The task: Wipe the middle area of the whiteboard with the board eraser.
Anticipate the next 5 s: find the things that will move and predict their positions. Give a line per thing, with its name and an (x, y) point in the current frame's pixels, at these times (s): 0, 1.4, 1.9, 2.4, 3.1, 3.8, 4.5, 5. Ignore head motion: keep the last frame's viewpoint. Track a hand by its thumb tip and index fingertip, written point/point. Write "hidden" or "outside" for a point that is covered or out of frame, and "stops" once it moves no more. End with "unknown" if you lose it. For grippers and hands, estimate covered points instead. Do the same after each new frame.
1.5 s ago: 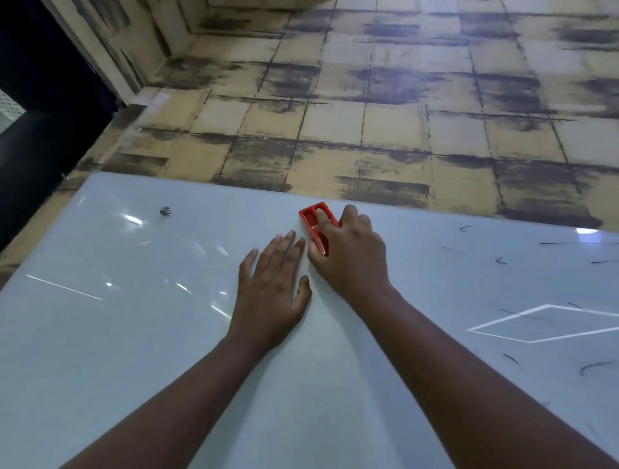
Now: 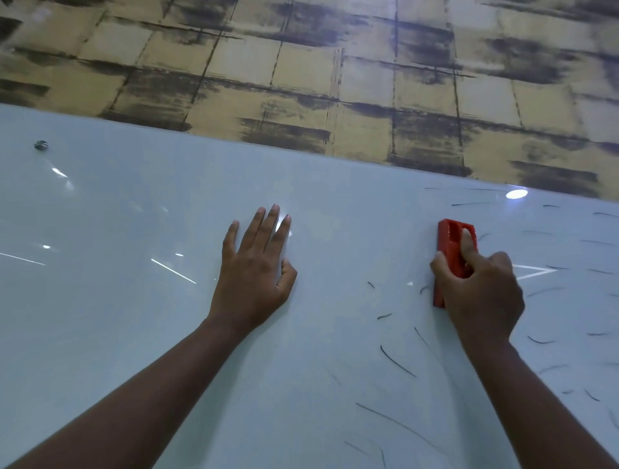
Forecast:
red board eraser: (455, 261) (385, 336) (345, 383) (483, 434) outside outside outside outside
left hand: (281, 259)/(282, 215) (278, 291)/(278, 245) (269, 316)/(268, 271) (260, 369)/(256, 319) (258, 412)/(252, 356) (254, 462)/(246, 403) outside/(239, 468) outside
right hand: (440, 255)/(471, 233) (365, 344)/(391, 304) (337, 400)/(348, 347) (466, 430)/(501, 392) outside outside outside outside

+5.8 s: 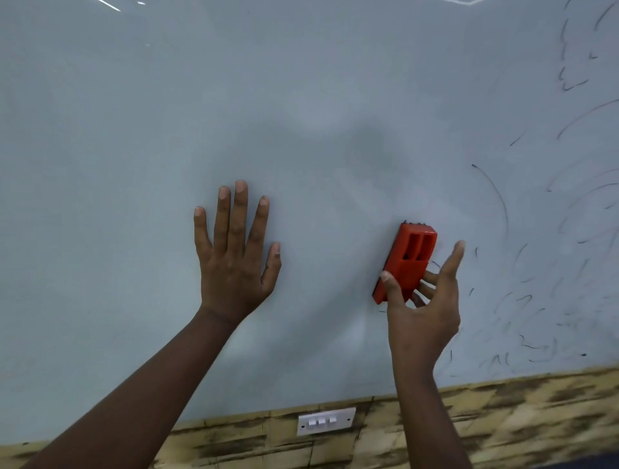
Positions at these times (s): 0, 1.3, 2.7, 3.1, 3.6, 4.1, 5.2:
red board eraser: (406, 263) (286, 345) (370, 405) (382, 378) (404, 394) (436, 379) (448, 320)
left hand: (269, 237)/(251, 195) (277, 273)/(267, 235) (260, 325)/(253, 294) (286, 328)/(268, 297) (301, 310)/(305, 286) (347, 312)/(324, 283) (340, 271)/(342, 237)
right hand: (386, 273)/(461, 248) (267, 359)/(310, 336) (370, 403)/(372, 404) (386, 375)/(396, 379) (403, 391)/(405, 392) (435, 378)/(440, 379) (438, 332)/(465, 307)

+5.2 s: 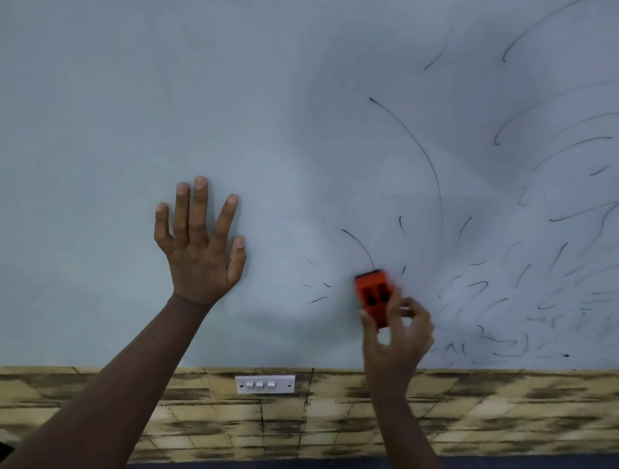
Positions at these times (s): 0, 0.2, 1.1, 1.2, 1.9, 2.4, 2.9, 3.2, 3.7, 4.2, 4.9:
red board eraser: (376, 299) (404, 277) (420, 236) (401, 237) (331, 259) (331, 247) (389, 230) (445, 161) (376, 130) (444, 71) outside
left hand: (233, 231)/(222, 190) (234, 233)/(222, 192) (237, 236)/(223, 196) (237, 236)/(223, 196) (238, 237)/(224, 198) (237, 239)/(223, 200) (239, 221)/(216, 180) (191, 48)/outside (195, 36)/outside (199, 47)/outside outside
right hand: (363, 311)/(398, 286) (385, 282)/(437, 265) (401, 241)/(459, 218) (384, 243)/(441, 216) (335, 274)/(366, 233) (316, 264)/(348, 223) (379, 237)/(424, 197) (423, 164)/(493, 125) (366, 141)/(422, 76) (417, 68)/(507, 11) outside

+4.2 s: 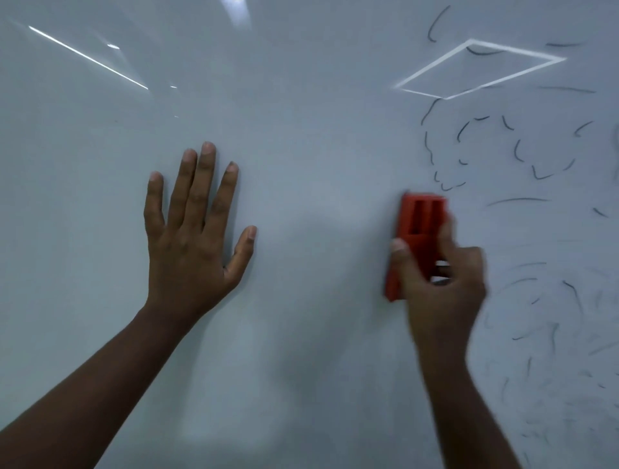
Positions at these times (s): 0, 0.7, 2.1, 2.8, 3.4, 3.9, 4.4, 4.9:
red board eraser: (417, 245) (468, 195) (502, 113) (583, 9) outside outside outside outside
left hand: (242, 222)/(217, 164) (252, 127)/(231, 50) (302, 72)/outside outside outside outside outside outside
right hand: (399, 244)/(450, 213) (465, 189)/(522, 159) (468, 106)/(526, 67) outside outside outside outside outside

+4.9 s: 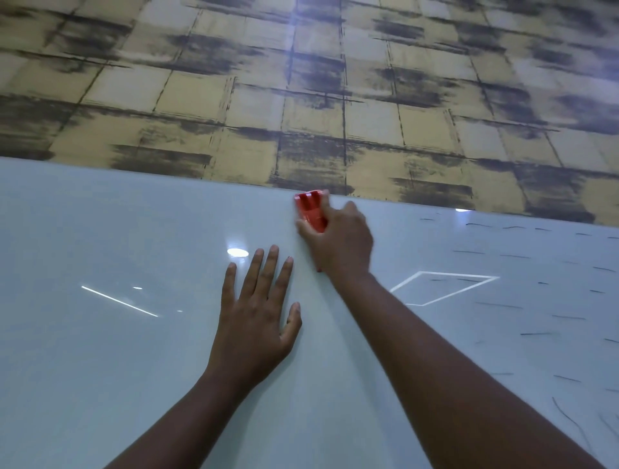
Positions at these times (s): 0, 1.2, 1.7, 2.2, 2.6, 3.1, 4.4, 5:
red board eraser: (315, 222) (349, 253) (504, 253) (395, 241) (422, 247) (548, 255) (526, 360) (608, 416)
left hand: (292, 304)/(282, 258) (311, 293)/(288, 258) (378, 304)/(363, 265) (376, 303)/(362, 262) (376, 305)/(363, 264) (397, 311)/(370, 269) (410, 369)/(396, 319) (419, 413)/(402, 358)
right hand: (294, 217)/(322, 185) (348, 258)/(360, 215) (496, 239)/(521, 232) (387, 240)/(410, 204) (419, 243)/(439, 209) (540, 245)/(562, 229) (511, 377)/(526, 328) (603, 425)/outside

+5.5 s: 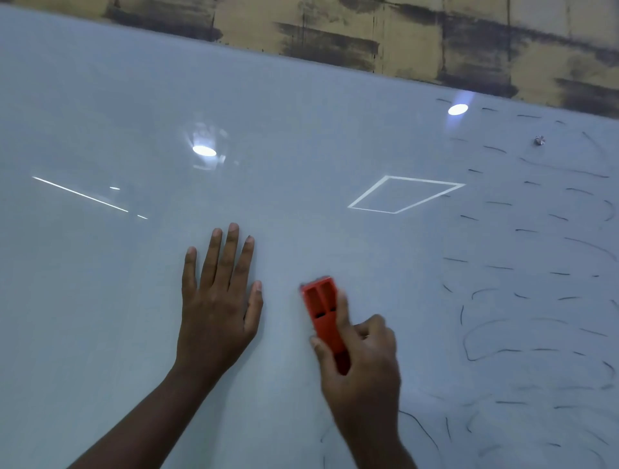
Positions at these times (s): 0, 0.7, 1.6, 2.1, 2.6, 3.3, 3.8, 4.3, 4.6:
red board eraser: (327, 322) (438, 393) (373, 404) outside (426, 450) (334, 390) outside (356, 463) outside
left hand: (251, 284)/(239, 237) (245, 320)/(235, 276) (239, 365)/(232, 322) (235, 388)/(230, 344) (235, 406)/(229, 361) (235, 418)/(229, 373) (235, 429)/(229, 384) (235, 439)/(229, 394) (235, 444)/(228, 398)
right hand: (314, 340)/(341, 293) (424, 399)/(468, 369) (357, 416)/(395, 374) outside/(304, 424) (419, 452)/(466, 431) (319, 407)/(359, 361) outside/(349, 437) outside/(379, 442) outside

